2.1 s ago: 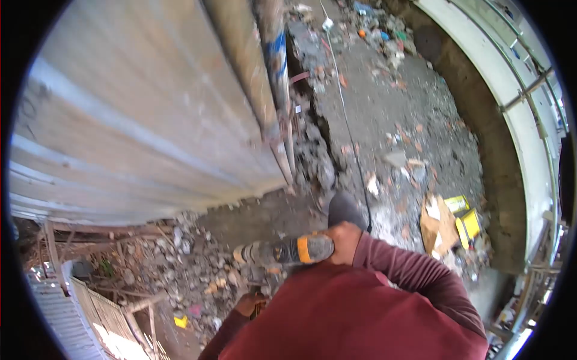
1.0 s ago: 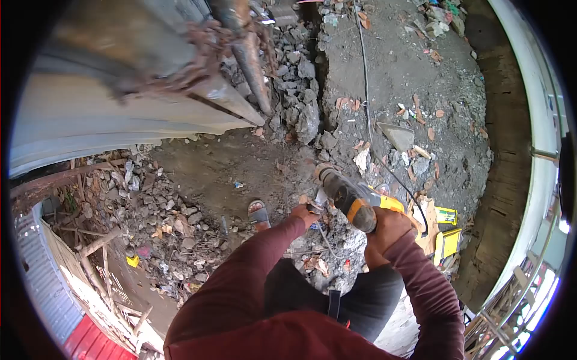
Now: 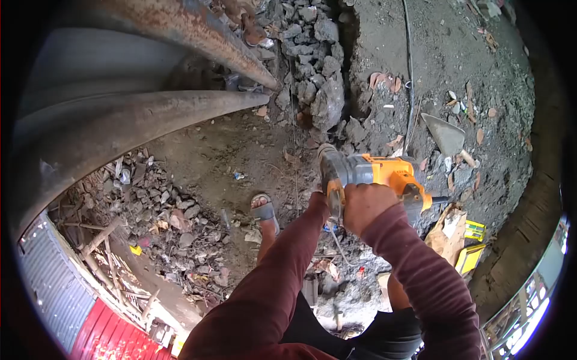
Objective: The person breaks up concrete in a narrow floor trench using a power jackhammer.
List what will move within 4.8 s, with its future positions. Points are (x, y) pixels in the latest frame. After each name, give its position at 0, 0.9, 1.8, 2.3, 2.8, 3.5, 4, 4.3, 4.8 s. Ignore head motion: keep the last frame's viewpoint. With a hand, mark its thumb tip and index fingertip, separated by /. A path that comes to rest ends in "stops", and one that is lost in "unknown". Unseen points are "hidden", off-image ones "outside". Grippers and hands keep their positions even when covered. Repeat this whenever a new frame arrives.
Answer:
orange and grey power jackhammer: (365, 178) (350, 193) (363, 230) (377, 233) (376, 212) (368, 212) (369, 199) (368, 194) (348, 271)
left hand: (330, 188)/(331, 189) (314, 192)/(305, 190) (318, 233)/(312, 229) (318, 206)/(313, 201) (314, 184)/(307, 177) (311, 182)/(304, 177) (313, 181)/(309, 178) (314, 186)/(309, 184) (287, 241)/(282, 233)
right hand: (351, 204)/(356, 201) (362, 233)/(367, 220) (379, 271)/(386, 262) (387, 263)/(392, 257) (386, 233)/(389, 230) (374, 232)/(381, 232) (382, 220)/(388, 218) (380, 220)/(385, 213) (347, 320)/(356, 311)

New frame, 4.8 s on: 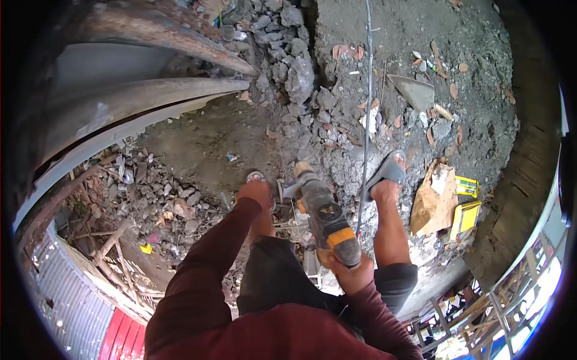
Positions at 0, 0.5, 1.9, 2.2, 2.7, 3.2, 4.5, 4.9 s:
orange and grey power jackhammer: (326, 216) (342, 191) (339, 189) (321, 221) (334, 232) (297, 204) (327, 186) (331, 184)
left hand: (272, 198)/(268, 192) (293, 171)/(288, 168) (289, 180)/(283, 176) (266, 206)/(256, 200) (287, 205)/(284, 199) (274, 187)/(269, 179) (286, 180)/(283, 177) (289, 171)/(288, 171)
right hand: (327, 259)/(337, 252) (350, 210)/(354, 209) (350, 215)/(356, 211) (334, 258)/(338, 248) (327, 268)/(337, 263) (270, 235)/(286, 228) (319, 207)/(326, 201) (329, 202)/(332, 196)

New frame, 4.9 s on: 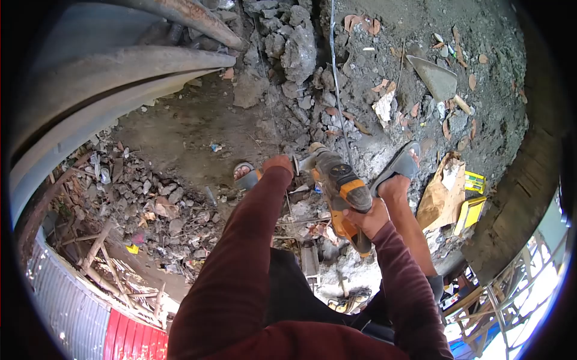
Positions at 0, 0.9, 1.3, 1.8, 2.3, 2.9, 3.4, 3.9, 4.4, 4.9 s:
orange and grey power jackhammer: (342, 184) (376, 224) (371, 189) (378, 177) (369, 169) (391, 242) (392, 191) (394, 183) (376, 164) (378, 175)
left hand: (287, 166)/(285, 165) (310, 195)/(302, 188) (308, 170)/(300, 164) (308, 151)/(302, 145) (308, 152)/(303, 149) (308, 206)/(301, 198) (323, 157)/(313, 151) (328, 159)/(318, 154) (316, 143)/(307, 141) (313, 159)/(308, 158)
right hand: (345, 213)/(347, 204) (382, 281)/(388, 270) (387, 234)/(396, 224) (394, 200)/(403, 193) (384, 190)/(390, 181) (404, 296)/(411, 282) (404, 236)/(410, 225) (413, 226)/(417, 220) (391, 194)/(400, 185) (392, 213)/(398, 207)

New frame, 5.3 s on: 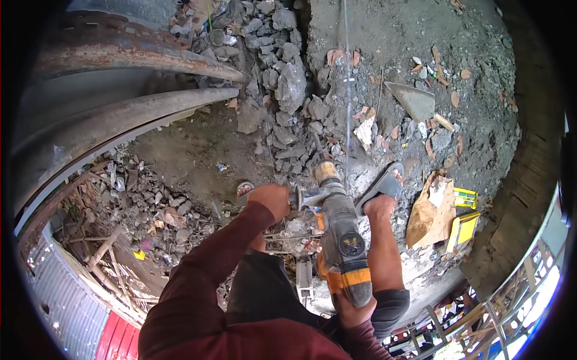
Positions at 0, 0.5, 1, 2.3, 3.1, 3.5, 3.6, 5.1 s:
orange and grey power jackhammer: (344, 238) (340, 183) (329, 166) (310, 247) (326, 219) (332, 232) (333, 243) (322, 221)
left hand: (284, 205)/(282, 199) (291, 163)/(286, 158) (287, 154)/(282, 152) (277, 217)/(274, 212) (289, 203)/(282, 200) (291, 213)/(284, 208) (289, 220)/(283, 214) (292, 198)/(283, 190)
right hand: (339, 290)/(348, 282) (343, 219)/(352, 214) (331, 198)/(340, 194) (290, 287)/(302, 282) (323, 249)/(332, 245) (333, 264)/(341, 257) (334, 277)/(342, 269) (300, 256)/(311, 246)

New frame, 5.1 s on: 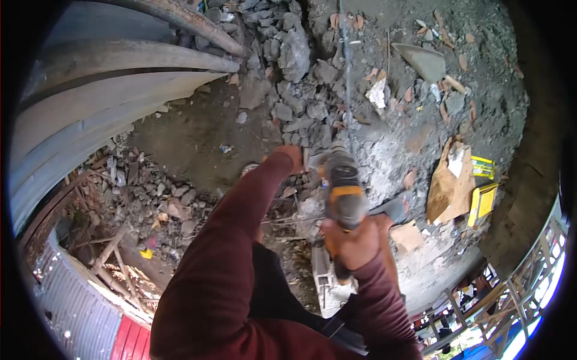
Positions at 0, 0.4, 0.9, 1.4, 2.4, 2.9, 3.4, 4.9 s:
orange and grey power jackhammer: (343, 187) (354, 189) (362, 186) (367, 204) (354, 270) (373, 270) (370, 216) (366, 265)
left hand: (305, 168)/(294, 161) (308, 169)/(299, 163) (314, 173)/(306, 169) (310, 180)/(305, 176) (291, 250)/(282, 245) (315, 241)/(309, 233) (321, 198)/(313, 191) (298, 242)/(292, 234)
right hand: (324, 223)/(336, 212) (352, 220)/(357, 215) (370, 215)/(374, 205) (373, 241)/(381, 230) (360, 332)/(370, 321) (371, 321)/(374, 314) (381, 244)/(385, 243) (371, 320)/(378, 309)

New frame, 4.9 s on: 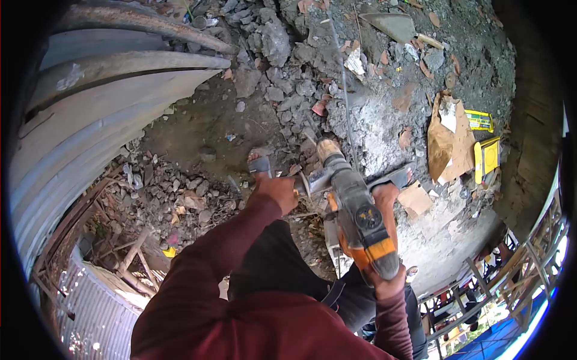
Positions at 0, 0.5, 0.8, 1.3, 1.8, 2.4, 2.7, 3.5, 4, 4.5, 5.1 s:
orange and grey power jackhammer: (358, 211) (352, 228) (345, 219) (341, 229) (346, 234) (339, 223) (334, 209) (353, 233) (359, 231) (365, 227) (358, 226)
left hand: (294, 199)/(289, 193) (304, 222)/(299, 217) (301, 211)/(300, 194) (300, 200)/(300, 192) (304, 210)/(306, 199) (297, 199)/(296, 192) (296, 182)/(296, 175) (311, 205)/(315, 198) (314, 204)/(314, 197) (318, 200)/(318, 191) (316, 196)/(315, 185)
right hand: (369, 266)/(376, 256) (355, 259)/(361, 251) (348, 237)/(352, 236) (344, 247)/(348, 246) (350, 252)/(355, 250) (342, 249)/(346, 246) (336, 231)/(340, 231) (354, 258)/(360, 252) (365, 252)/(369, 251) (377, 242)/(381, 244) (371, 245)/(374, 243)

